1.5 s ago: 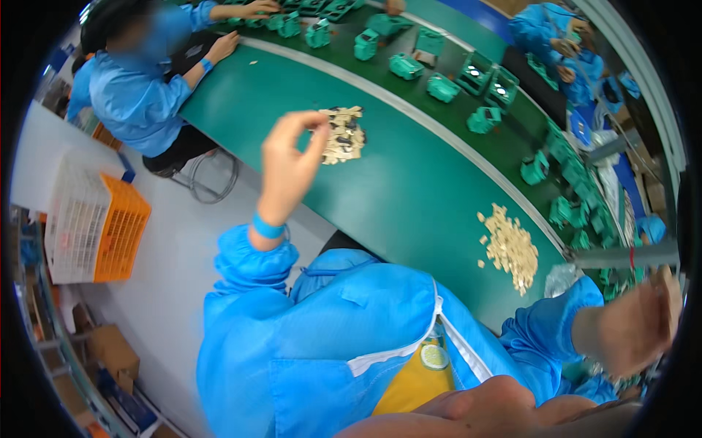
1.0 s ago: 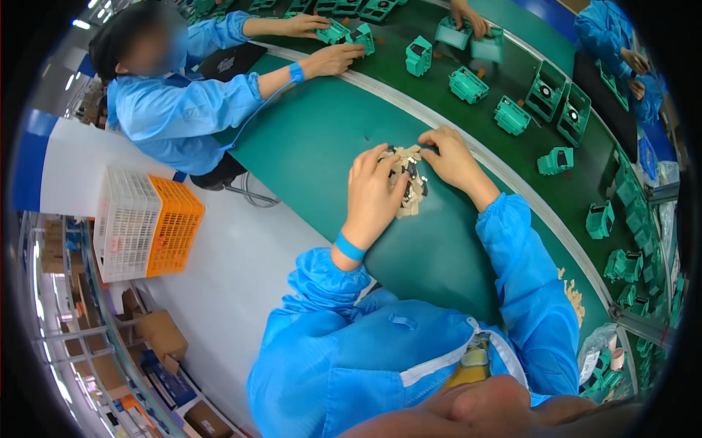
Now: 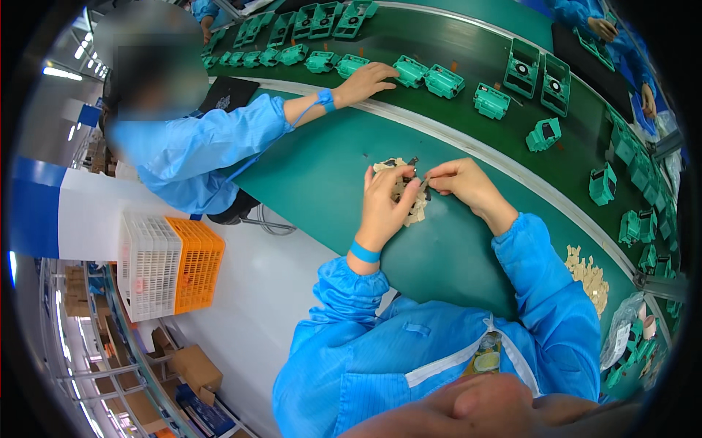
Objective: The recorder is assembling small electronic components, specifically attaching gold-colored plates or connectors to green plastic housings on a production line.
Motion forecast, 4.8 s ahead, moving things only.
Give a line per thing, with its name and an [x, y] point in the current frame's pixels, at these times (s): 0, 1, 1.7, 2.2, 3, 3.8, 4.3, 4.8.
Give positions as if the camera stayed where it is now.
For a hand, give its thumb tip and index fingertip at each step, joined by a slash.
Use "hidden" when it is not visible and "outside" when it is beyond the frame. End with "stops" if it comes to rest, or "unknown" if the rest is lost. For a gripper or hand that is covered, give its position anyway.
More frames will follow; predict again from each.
small black adhesive strip with gold contacts: [423, 180] [576, 253] [586, 258] [581, 262] [590, 273] [576, 270] [570, 267] [569, 243]
left hand: [413, 181]/[413, 174] [570, 243]/[573, 231] [581, 262]/[585, 257] [577, 266]/[580, 262] [587, 273]/[591, 266] [573, 273]/[573, 267] [565, 269]/[564, 267] [565, 251]/[567, 244]
right hand: [431, 183]/[428, 182] [575, 267]/[583, 260] [584, 268]/[583, 262] [581, 272]/[579, 267] [593, 275]/[591, 270] [578, 277]/[580, 273] [571, 274]/[574, 272] [587, 265]/[588, 265]

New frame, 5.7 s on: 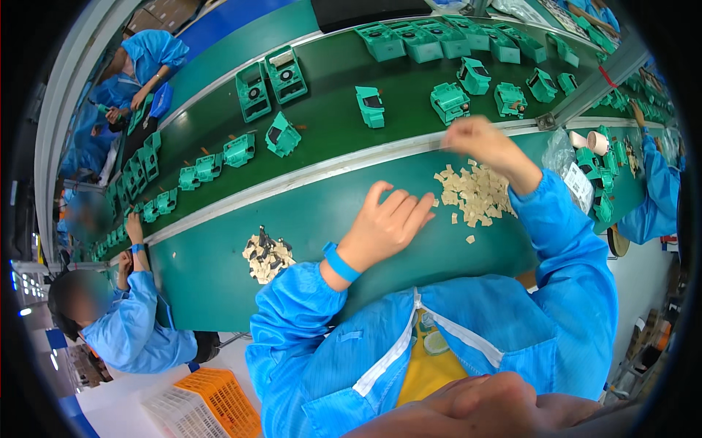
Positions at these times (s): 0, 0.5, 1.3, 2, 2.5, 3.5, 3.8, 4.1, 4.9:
green plastic housing: [450, 102] [401, 195] [396, 233] [395, 233] [394, 234] [398, 237] [394, 235] [392, 235] [398, 231]
small black adhesive strip with gold contacts: hidden hidden [417, 234] [417, 231] [417, 231] [413, 240] [408, 243] [405, 244] [402, 240]
left hand: [420, 211]/[426, 199] [369, 250]/[366, 236] [407, 245]/[389, 211] [397, 244]/[387, 211] [398, 245]/[387, 212] [408, 257]/[392, 218] [397, 254]/[386, 221] [393, 255]/[384, 222] [397, 251]/[383, 216]
right hand: [445, 142]/[446, 149] [422, 202]/[382, 173] [423, 230]/[429, 228] [414, 236]/[420, 234] [413, 237]/[421, 233] [415, 243]/[421, 244] [412, 244]/[417, 245] [409, 246]/[414, 246] [409, 227]/[416, 214]

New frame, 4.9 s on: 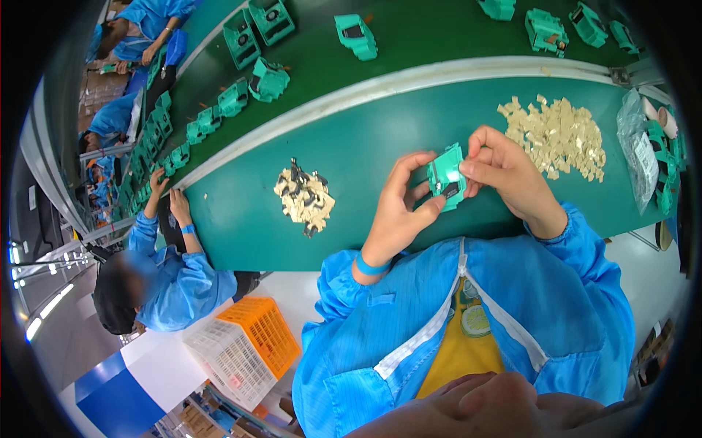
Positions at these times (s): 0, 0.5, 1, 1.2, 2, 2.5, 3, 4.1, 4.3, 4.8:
green plastic housing: [446, 177] [421, 25] [406, 21] stops
small black adhesive strip with gold contacts: hidden hidden hidden hidden [345, 168] [480, 159] [481, 157] [509, 148] [516, 144] [528, 134]
small strip with beige backing: hidden hidden hidden hidden hidden [479, 183] [401, 159] [401, 170] stops
left hand: [444, 202]/[429, 157] [435, 175]/[420, 149] [311, 177]/[304, 175] [320, 171]/[311, 167] [341, 172]/[341, 171] [454, 179]/[454, 173] [382, 170]/[382, 161] [500, 153]/[500, 143] [507, 148]/[505, 138] [525, 143]/[526, 135]
right hand: [460, 177]/[469, 161] [432, 11]/[440, 8] [475, 104]/[468, 88] [502, 143]/[496, 135] [484, 186]/[478, 180] [471, 166]/[459, 169] [480, 143]/[456, 149] [515, 144]/[508, 152] [522, 146]/[514, 149] [530, 143]/[522, 137]

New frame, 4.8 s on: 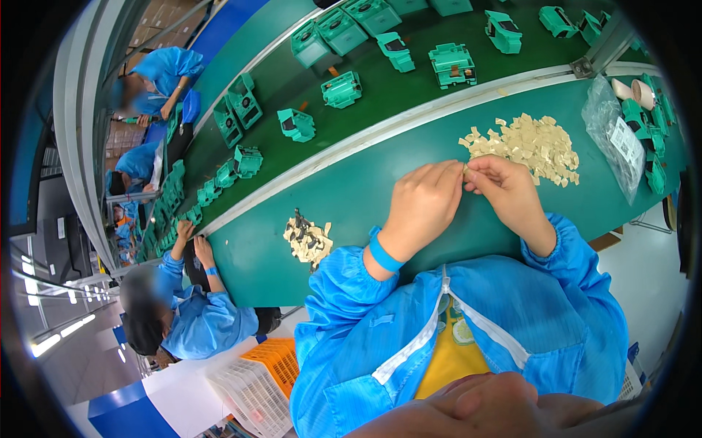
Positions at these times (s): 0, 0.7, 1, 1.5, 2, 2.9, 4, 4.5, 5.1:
green plastic housing: [452, 65] [452, 65] [452, 65] [452, 65] [452, 65] [452, 65] [437, 72] [410, 174] [421, 184]
small black adhesive strip with gold contacts: [465, 168] [518, 141] [507, 158] [499, 160] [495, 151] [477, 147] [440, 29] [450, 147] [463, 184]
left hand: [460, 178]/[460, 170] [481, 153]/[479, 155] [499, 161]/[499, 150] [494, 163]/[493, 159] [487, 158]/[487, 153] [470, 154]/[467, 145] [437, 179]/[434, 166] [444, 199]/[407, 164] [447, 207]/[436, 175]
right hand: [470, 175]/[464, 171] [526, 151]/[517, 142] [515, 165]/[512, 150] [507, 164]/[510, 163] [514, 149]/[512, 144] [541, 128]/[536, 119] [451, 80]/[443, 28] [449, 200]/[454, 145] [463, 186]/[467, 185]

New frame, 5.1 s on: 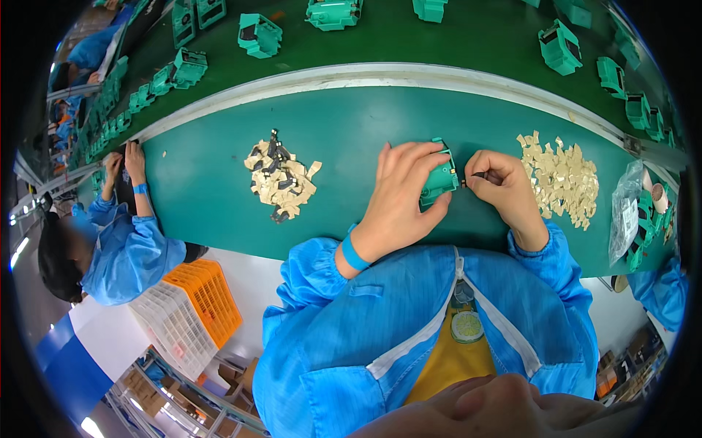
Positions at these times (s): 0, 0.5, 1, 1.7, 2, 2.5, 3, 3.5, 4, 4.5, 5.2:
green plastic housing: [438, 173] [438, 171] [438, 170] [439, 170] [438, 170] [439, 172] [439, 169] [431, 171] [428, 172] [428, 174] [400, 10]
small black adhesive strip with gold contacts: [469, 181] [470, 182] [468, 181] [468, 182] [459, 186] [461, 180] [458, 183] [447, 185] [441, 188] [440, 190] hidden
left hand: [441, 197]/[445, 159] [441, 193]/[446, 164] [442, 191]/[446, 165] [442, 190]/[445, 165] [441, 190]/[444, 165] [444, 193]/[444, 165] [439, 205]/[437, 154] [426, 202]/[426, 154] [421, 200]/[419, 158] [427, 199]/[426, 154] [293, 178]/[289, 171]
right hand: [469, 183]/[475, 184] [466, 190]/[473, 187] [463, 188]/[470, 186] [464, 188]/[472, 186] [469, 182]/[482, 176] [465, 182]/[473, 180] [459, 190]/[465, 189] [452, 192]/[458, 190] [448, 194]/[458, 192] [441, 181]/[454, 159] [434, 41]/[441, 16]

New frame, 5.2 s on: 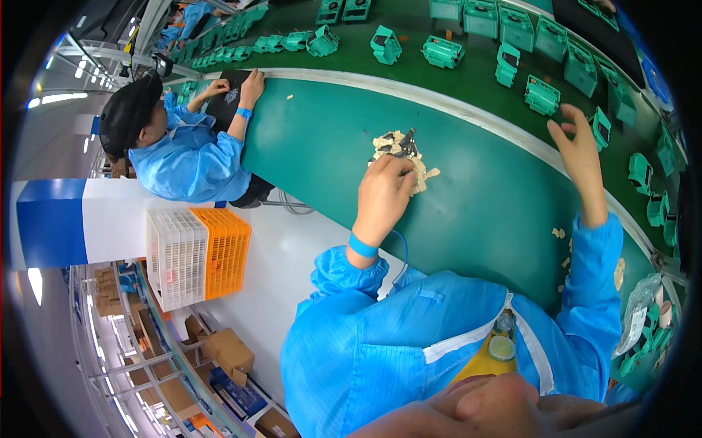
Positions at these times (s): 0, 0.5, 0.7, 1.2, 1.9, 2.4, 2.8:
small strip with beige backing: [432, 173] [465, 177] [514, 200] [559, 233] [579, 245] [592, 267] [594, 261]
left hand: [414, 173]/[413, 167] [461, 178]/[454, 173] [510, 199]/[508, 194] [553, 232]/[554, 229] [573, 245]/[576, 239] [583, 251]/[586, 246] [589, 264]/[593, 260]
right hand: [552, 127]/[561, 111] [514, 239]/[515, 231] [512, 230]/[514, 218] [561, 243]/[560, 239] [578, 253]/[575, 246] [591, 268]/[590, 262] [591, 266]/[589, 260]

